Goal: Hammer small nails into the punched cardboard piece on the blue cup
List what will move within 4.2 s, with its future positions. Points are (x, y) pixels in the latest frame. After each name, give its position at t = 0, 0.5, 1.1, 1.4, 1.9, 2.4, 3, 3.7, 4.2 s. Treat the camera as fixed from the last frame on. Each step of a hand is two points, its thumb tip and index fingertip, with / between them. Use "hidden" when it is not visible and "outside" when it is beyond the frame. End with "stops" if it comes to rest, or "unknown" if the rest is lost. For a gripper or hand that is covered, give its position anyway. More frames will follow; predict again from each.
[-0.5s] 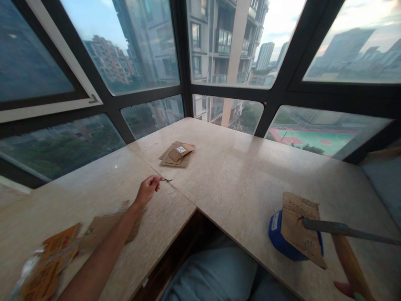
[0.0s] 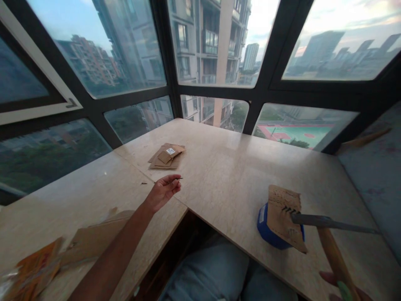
wooden-handled hammer: hidden (334, 260) (345, 260) (339, 256) (336, 252) (317, 230) (314, 231) (318, 232) (319, 231)
small black nail: (180, 178) (233, 185) (281, 201) stops
left hand: (178, 183)/(179, 178) (234, 185)/(232, 183) (280, 200)/(279, 192) (279, 202)/(278, 194) (276, 202)/(278, 199) (277, 202)/(280, 201) (277, 202)/(280, 203) (277, 203)/(280, 202) (277, 204)/(281, 199)

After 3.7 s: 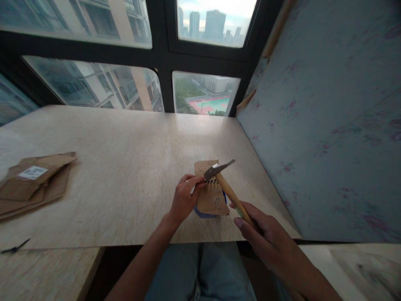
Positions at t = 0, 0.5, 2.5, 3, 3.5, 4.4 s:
wooden-handled hammer: (232, 197) (233, 195) hidden hidden (228, 214) (244, 206)
small black nail: hidden hidden outside outside (59, 231) (201, 181)
left hand: (202, 183)/(205, 180) (203, 183)/(205, 176) outside outside (60, 216)/(79, 217) (201, 182)/(201, 169)

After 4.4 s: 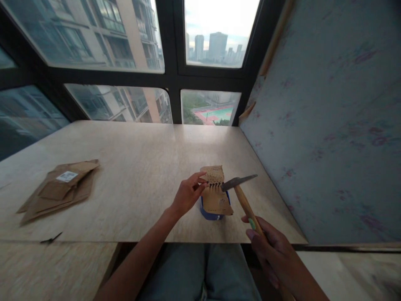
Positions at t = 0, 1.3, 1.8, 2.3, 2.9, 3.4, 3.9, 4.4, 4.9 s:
wooden-handled hammer: (246, 207) (235, 201) (229, 202) (233, 197) (239, 201) (223, 203) (206, 205) (209, 202) (221, 195)
small black nail: (57, 237) (57, 237) (57, 237) (57, 237) (57, 237) (55, 237) (53, 237) (39, 242) (135, 193)
left hand: (207, 185)/(207, 174) (205, 187)/(206, 177) (206, 187)/(206, 180) (206, 187)/(206, 179) (188, 191)/(186, 180) (63, 235)/(62, 228) (45, 243)/(51, 242) (35, 239)/(33, 245) (138, 197)/(136, 197)
right hand: (247, 227)/(241, 220) (234, 218)/(227, 211) (230, 217)/(223, 212) (235, 215)/(227, 207) (241, 220)/(234, 211) unknown

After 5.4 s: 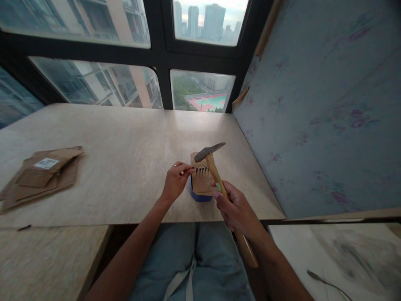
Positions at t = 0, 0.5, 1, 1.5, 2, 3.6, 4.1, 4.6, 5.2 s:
wooden-handled hammer: (217, 179) (215, 179) (216, 180) (216, 184) (218, 177) hidden hidden (214, 190) (227, 183)
small black nail: (24, 227) (24, 227) (24, 227) (24, 227) (24, 227) (15, 235) (18, 214) (100, 185) (190, 169)
left hand: (193, 168)/(194, 170) (192, 170)/(195, 171) (191, 171)/(196, 171) (192, 171)/(196, 174) (192, 171)/(196, 173) (20, 235)/(31, 232) (37, 210)/(39, 210) (113, 183)/(115, 184) (191, 170)/(194, 170)
right hand: (214, 192)/(210, 186) (213, 193)/(208, 187) (217, 196)/(212, 193) (217, 197)/(213, 196) (219, 195)/(213, 190) unknown

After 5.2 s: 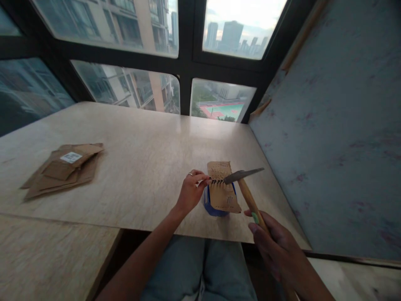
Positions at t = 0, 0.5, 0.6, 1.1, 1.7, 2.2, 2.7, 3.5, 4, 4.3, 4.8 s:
wooden-handled hammer: (250, 201) (246, 200) (245, 200) (240, 198) (235, 196) (233, 199) (243, 192) (248, 196) (247, 197) stops
left hand: (209, 180)/(211, 180) (207, 180)/(211, 182) (207, 180)/(211, 182) (206, 180)/(211, 183) (206, 181)/(211, 184) (206, 183)/(210, 186) (208, 183)/(211, 184) (216, 189)/(215, 168) (214, 184)/(215, 168) (213, 183)/(214, 171) (213, 183)/(212, 170)
right hand: (251, 222)/(245, 211) (247, 218)/(239, 212) (245, 217)/(238, 212) (240, 217)/(232, 209) (236, 215)/(228, 207) (235, 215)/(228, 206) (242, 208)/(235, 202) (238, 203)/(239, 200) (237, 202)/(238, 203) (236, 202)/(237, 203) (235, 204)/(237, 207)

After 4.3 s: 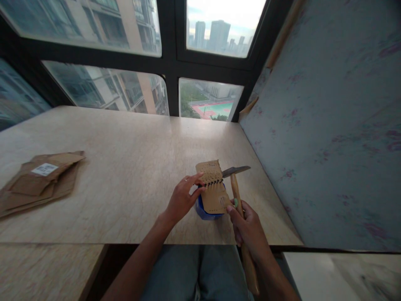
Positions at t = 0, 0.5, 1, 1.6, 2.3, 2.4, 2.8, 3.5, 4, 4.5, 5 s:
wooden-handled hammer: (237, 199) (237, 201) (236, 203) (236, 204) (241, 197) (240, 199) (241, 197) (234, 207) (254, 200) (224, 199) (223, 203)
right hand: (227, 205)/(229, 205) (226, 207)/(229, 210) (226, 207)/(231, 213) (226, 207)/(231, 214) (238, 214)/(237, 214) (233, 212)/(234, 212) (231, 204)/(232, 208) (226, 207)/(234, 227) (250, 210)/(244, 218) (225, 218)/(228, 231) (223, 220)/(225, 230)

